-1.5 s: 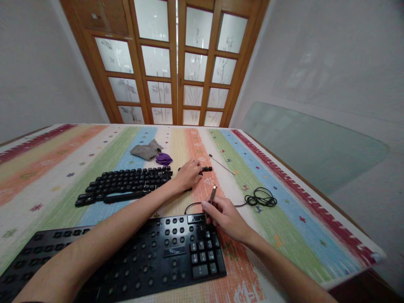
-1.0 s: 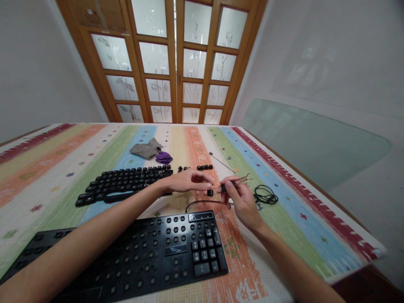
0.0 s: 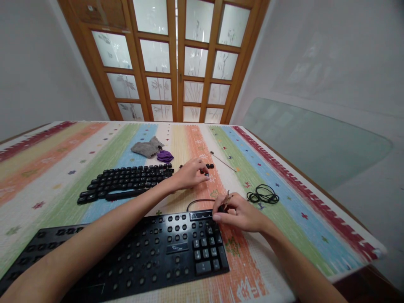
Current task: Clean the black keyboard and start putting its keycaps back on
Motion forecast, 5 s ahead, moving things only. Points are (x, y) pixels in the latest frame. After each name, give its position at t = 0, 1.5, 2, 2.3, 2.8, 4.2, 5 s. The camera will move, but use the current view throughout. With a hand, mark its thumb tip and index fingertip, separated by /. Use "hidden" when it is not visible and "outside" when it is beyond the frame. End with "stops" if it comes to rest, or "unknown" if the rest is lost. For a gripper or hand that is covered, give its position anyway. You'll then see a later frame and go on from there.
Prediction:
wire keycap puller with black handle: (222, 206) (222, 195) (223, 194) (228, 189) (234, 184) (239, 179) (236, 181)
black square keycap: (210, 231) (210, 231) (210, 231) (210, 207) (216, 187) (216, 178) (218, 180)
left hand: (209, 178)/(207, 177) (207, 174)/(209, 175) (206, 172)/(205, 175) (207, 171)/(206, 173) (216, 193)/(217, 186) (221, 187)/(219, 177) (222, 185)/(222, 179)
right hand: (212, 218)/(213, 220) (212, 196)/(216, 206) (213, 195)/(217, 205) (218, 191)/(220, 200) (224, 184)/(222, 186) (235, 178)/(230, 177) (230, 180)/(226, 180)

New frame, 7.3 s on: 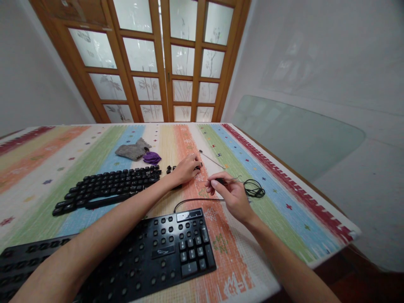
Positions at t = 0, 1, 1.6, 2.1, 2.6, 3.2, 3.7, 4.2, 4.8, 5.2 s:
wire keycap puller with black handle: (220, 182) (227, 184) (214, 226) (211, 224) (209, 223) (207, 225) (213, 178) (215, 170) (213, 168) (212, 168)
long black keycap: (205, 234) (205, 234) hidden hidden hidden hidden (204, 178) (206, 172) (204, 171) (203, 170)
left hand: (199, 170)/(201, 171) (193, 193)/(194, 196) (183, 254)/(191, 227) (185, 260)/(191, 226) (185, 260)/(191, 227) (185, 259)/(191, 226) (185, 258)/(190, 227) stops
right hand: (212, 182)/(209, 182) (218, 177)/(218, 193) (202, 228)/(213, 239) (206, 230)/(214, 239) (205, 230)/(212, 237) (205, 228)/(212, 237) (207, 179)/(213, 184) (207, 175)/(211, 176) (202, 175)/(208, 172) (202, 174)/(207, 171)

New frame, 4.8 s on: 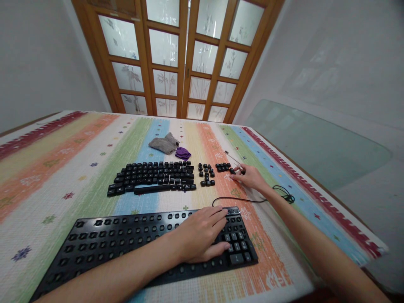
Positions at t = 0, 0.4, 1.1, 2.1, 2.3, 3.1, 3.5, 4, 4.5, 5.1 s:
wire keycap puller with black handle: (241, 170) (240, 169) (256, 202) (246, 232) (241, 236) (241, 227) (244, 225) (243, 222) (250, 224) (245, 233)
black square keycap: hidden hidden hidden hidden hidden hidden hidden hidden (225, 226) (219, 195)
left hand: (230, 250)/(227, 224) (229, 249)/(228, 225) (229, 248)/(229, 223) (229, 252)/(231, 223) (228, 251)/(231, 223) (218, 247)/(231, 225) (218, 247)/(229, 228) (218, 247)/(228, 229) (227, 242)/(224, 234) (219, 199)/(223, 196)
right hand: (230, 176)/(234, 173) (229, 174)/(233, 171) (251, 189)/(247, 205) (234, 233)/(237, 237) (227, 238)/(229, 243) (231, 229)/(233, 235) (235, 224)/(237, 232) (237, 214)/(238, 223) (246, 218)/(245, 226) (238, 236)/(236, 239)

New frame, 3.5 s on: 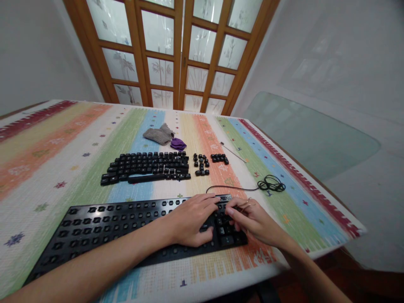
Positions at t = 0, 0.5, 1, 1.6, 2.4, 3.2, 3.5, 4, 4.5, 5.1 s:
wire keycap puller with black handle: (235, 210) (234, 207) (241, 209) (236, 217) (230, 199) (245, 192) (249, 190) (252, 188) (253, 198) (241, 217)
black square keycap: hidden hidden (217, 211) (212, 182) (217, 166) hidden hidden (224, 164) hidden hidden
black square keycap: hidden hidden hidden hidden (224, 218) (231, 203) (233, 198) (233, 189) (222, 169) hidden
left hand: (210, 230)/(221, 213) (210, 231)/(220, 214) (218, 225)/(216, 219) (212, 186)/(216, 183) (214, 173)/(215, 173) (216, 167)/(215, 169) (218, 163)/(220, 164) (236, 197)/(231, 187) (222, 172)/(224, 169) (223, 164)/(226, 165)
right hand: (227, 209)/(228, 217) (228, 199)/(230, 208) (237, 203)/(235, 211) (228, 219)/(227, 222) (221, 194)/(225, 211) (240, 182)/(235, 194) (246, 180)/(240, 191) (253, 179)/(243, 187) (245, 193)/(243, 206) (232, 215)/(235, 227)

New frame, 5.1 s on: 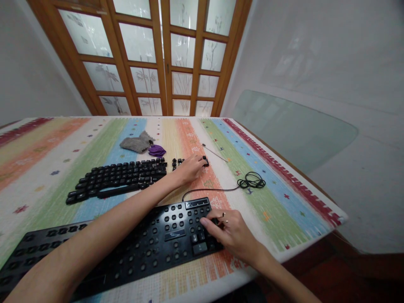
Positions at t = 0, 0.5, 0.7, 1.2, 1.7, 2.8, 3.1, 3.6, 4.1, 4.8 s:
wire keycap puller with black handle: (214, 221) (214, 200) (222, 194) (220, 168) (213, 158) (220, 159) (219, 161) (229, 154) (237, 152) (237, 152)
black square keycap: (207, 222) (207, 221) (211, 213) (210, 173) (206, 164) (210, 163) (211, 163) (202, 159) (200, 163) (202, 164)
left hand: (203, 166)/(207, 168) (199, 165)/(203, 165) (199, 166)/(202, 167) (199, 168)/(202, 170) (203, 167)/(204, 167) (210, 165)/(213, 163) (211, 165)/(212, 164) (203, 162)/(204, 159) (202, 166)/(207, 166) (203, 166)/(205, 167)
right hand: (204, 221)/(209, 233) (204, 193)/(208, 209) (214, 186)/(214, 201) (214, 160)/(214, 170) (208, 153)/(209, 162) (220, 154)/(214, 161) (217, 158)/(211, 163) (231, 148)/(223, 154) (240, 143)/(233, 150) (240, 143)/(233, 151)

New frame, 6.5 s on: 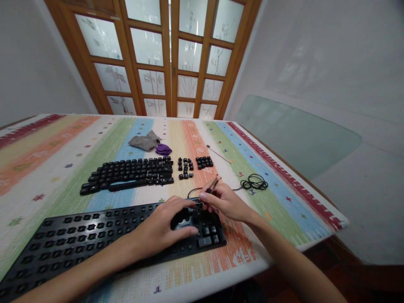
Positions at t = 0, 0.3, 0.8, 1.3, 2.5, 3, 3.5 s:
wire keycap puller with black handle: (208, 195) (214, 198) (222, 199) (222, 201) (234, 195) (231, 221) (218, 226)
black square keycap: (196, 219) (196, 213) (203, 209) (203, 206) (203, 180) (200, 170) (200, 170)
left hand: (195, 231)/(198, 208) (203, 223)/(203, 200) (204, 216)/(207, 210) (205, 211)/(209, 210) (208, 186)/(208, 181) (199, 174)/(204, 173) (200, 173)/(202, 174)
right hand: (198, 195)/(200, 204) (206, 203)/(203, 205) (219, 206)/(214, 207) (216, 206)/(212, 204) (232, 196)/(223, 195) (222, 227)/(219, 225) (210, 235)/(209, 231)

